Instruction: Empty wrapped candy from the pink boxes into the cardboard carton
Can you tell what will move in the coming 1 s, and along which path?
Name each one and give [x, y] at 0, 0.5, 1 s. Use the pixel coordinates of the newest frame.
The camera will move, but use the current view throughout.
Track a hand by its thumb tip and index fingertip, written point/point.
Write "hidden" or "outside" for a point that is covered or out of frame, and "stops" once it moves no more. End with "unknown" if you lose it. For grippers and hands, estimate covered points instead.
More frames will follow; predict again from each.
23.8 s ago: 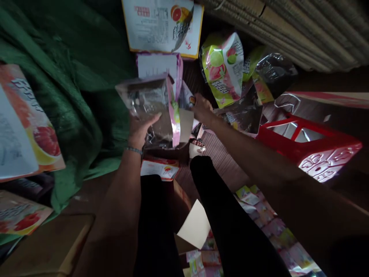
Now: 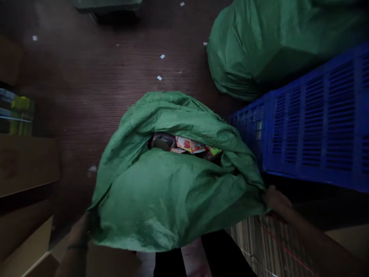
green woven sack: [176, 173] [171, 163] [180, 152]
right hand: [259, 184]/[266, 187] [188, 130]/[189, 124] [196, 130]/[202, 126]

